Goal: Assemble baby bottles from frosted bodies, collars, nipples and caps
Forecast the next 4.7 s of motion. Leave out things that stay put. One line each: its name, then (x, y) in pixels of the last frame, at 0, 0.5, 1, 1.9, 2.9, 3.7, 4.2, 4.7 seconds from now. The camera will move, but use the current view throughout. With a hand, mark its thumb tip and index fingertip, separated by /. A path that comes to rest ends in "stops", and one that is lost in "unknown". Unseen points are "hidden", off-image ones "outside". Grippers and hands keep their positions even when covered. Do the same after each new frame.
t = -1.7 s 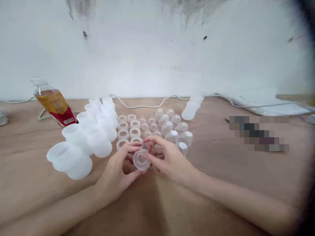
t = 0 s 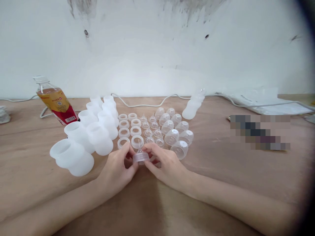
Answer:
clear silicone nipple: (141, 151) (144, 161) (145, 161) (145, 160) (142, 153) (141, 154) (145, 152) (149, 148)
left hand: (135, 160)/(134, 160) (141, 158)/(143, 158) (141, 156)/(143, 156) (141, 157)/(141, 158) (138, 161)/(137, 158) (135, 159)/(140, 155) (137, 157)/(143, 154) (75, 163)/(44, 144)
right hand: (146, 160)/(142, 154) (148, 159)/(145, 154) (147, 157)/(143, 151) (150, 156)/(141, 152) (148, 162)/(141, 153) (147, 159)/(143, 152) (142, 162)/(146, 143) (146, 161)/(143, 143)

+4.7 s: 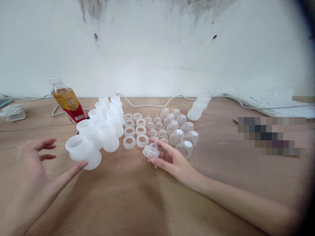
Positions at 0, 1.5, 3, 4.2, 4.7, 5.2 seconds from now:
translucent screw collar: (151, 153) (161, 149) (164, 146) (165, 149) (167, 148) (166, 151)
clear silicone nipple: (154, 147) (168, 149) (171, 144) (173, 146) (175, 147) (174, 149)
frosted bottle body: (84, 152) (141, 146) (139, 154) (144, 150) (144, 154) (144, 155)
left hand: (86, 157)/(59, 139) (145, 154)/(144, 141) (146, 153)/(145, 156) (139, 154)/(150, 143) (143, 163)/(147, 141) (144, 164)/(148, 145)
right hand: (151, 159)/(148, 142) (160, 156)/(161, 141) (163, 158)/(157, 138) (163, 150)/(152, 144) (166, 158)/(155, 141) (166, 162)/(154, 142)

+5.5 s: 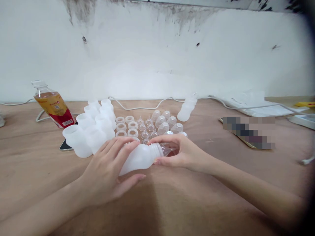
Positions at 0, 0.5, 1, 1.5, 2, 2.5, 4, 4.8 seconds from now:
translucent screw collar: (157, 152) (155, 155) (155, 154) (154, 156) (153, 159) (153, 158) (145, 142) (133, 135)
clear silicone nipple: (165, 150) (163, 153) (163, 152) (162, 154) (161, 156) (161, 155) (150, 137) (137, 127)
frosted bottle body: (136, 159) (135, 162) (135, 162) (135, 162) (135, 164) (136, 164) (131, 154) (125, 152)
clear dome cap: (176, 148) (176, 148) (176, 148) (176, 148) (176, 148) (176, 148) (176, 148) (163, 131)
left hand: (139, 169)/(139, 144) (142, 174)/(140, 146) (140, 171)/(139, 145) (140, 170)/(140, 147) (140, 172)/(142, 152) (142, 175)/(142, 154) (137, 162)/(135, 143) (130, 153)/(126, 140)
right hand: (155, 163)/(146, 146) (155, 166)/(144, 147) (154, 166)/(144, 146) (154, 169)/(143, 149) (154, 173)/(142, 150) (155, 172)/(142, 151) (173, 126)/(170, 129) (169, 131)/(161, 121)

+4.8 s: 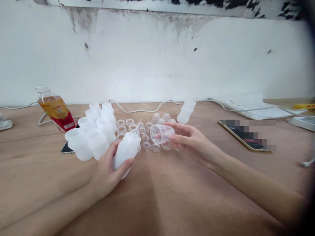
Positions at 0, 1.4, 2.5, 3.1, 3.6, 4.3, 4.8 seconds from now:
translucent screw collar: (133, 138) (149, 148) (148, 150) (150, 152) (209, 108) (199, 108) (198, 110)
clear silicone nipple: (137, 130) (155, 143) (154, 145) (158, 147) (213, 102) (204, 104) (202, 105)
frosted bottle body: (125, 155) (135, 160) (136, 160) (135, 162) (200, 121) (193, 120) (191, 120)
clear dome cap: (162, 134) (155, 143) (154, 146) (158, 147) (214, 102) (204, 104) (202, 105)
left hand: (130, 156)/(126, 143) (140, 168)/(138, 154) (142, 169)/(139, 153) (143, 172)/(140, 150) (140, 163)/(143, 150) (138, 160)/(142, 151) (139, 189)/(149, 161)
right hand: (168, 134)/(160, 124) (159, 152)/(150, 133) (157, 158)/(147, 140) (159, 159)/(149, 138) (206, 107)/(212, 97) (195, 108)/(203, 100) (162, 149)/(157, 122)

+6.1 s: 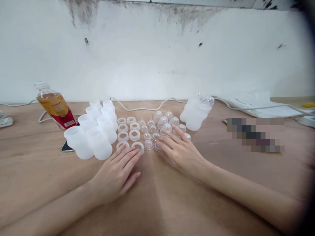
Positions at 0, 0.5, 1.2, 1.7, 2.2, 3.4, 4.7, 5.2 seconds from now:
translucent screw collar: (137, 148) (136, 160) (136, 156) (139, 155) (139, 154) (143, 158) (143, 164) (142, 161)
clear silicone nipple: (158, 146) (155, 160) (153, 156) (151, 146) (142, 150) (143, 163) (142, 158) (141, 154)
left hand: (138, 173)/(143, 155) (135, 166)/(142, 155) (135, 164)/(136, 151) (139, 163)/(140, 146) (142, 162)/(141, 145) (139, 160)/(139, 160) (136, 163)/(137, 164) (136, 162)/(138, 161)
right hand: (166, 146)/(156, 144) (157, 162)/(148, 151) (156, 161)/(148, 152) (153, 150)/(148, 143) (152, 156)/(140, 147) (147, 159)/(147, 161) (150, 165)/(142, 159) (149, 164)/(143, 157)

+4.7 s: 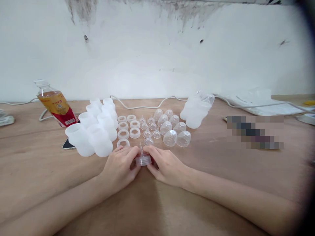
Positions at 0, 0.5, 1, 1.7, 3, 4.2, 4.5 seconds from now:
translucent screw collar: (143, 161) (143, 157) (143, 161) (144, 158) (143, 157) (144, 152) (146, 149)
clear silicone nipple: (143, 155) (142, 151) (143, 155) (143, 153) (143, 153) (148, 145) (152, 145)
frosted bottle body: (100, 141) (100, 141) (100, 141) (100, 141) (100, 141) (104, 141) (129, 149)
left hand: (136, 160)/(138, 161) (136, 159)/(139, 158) (136, 162)/(140, 161) (136, 161)/(140, 158) (136, 158)/(140, 155) (110, 144)/(100, 127) (133, 153)/(128, 129)
right hand: (150, 162)/(143, 156) (149, 161)/(143, 154) (149, 163)/(142, 155) (150, 161)/(141, 154) (149, 160)/(139, 148) (146, 157)/(144, 137) (147, 155)/(145, 138)

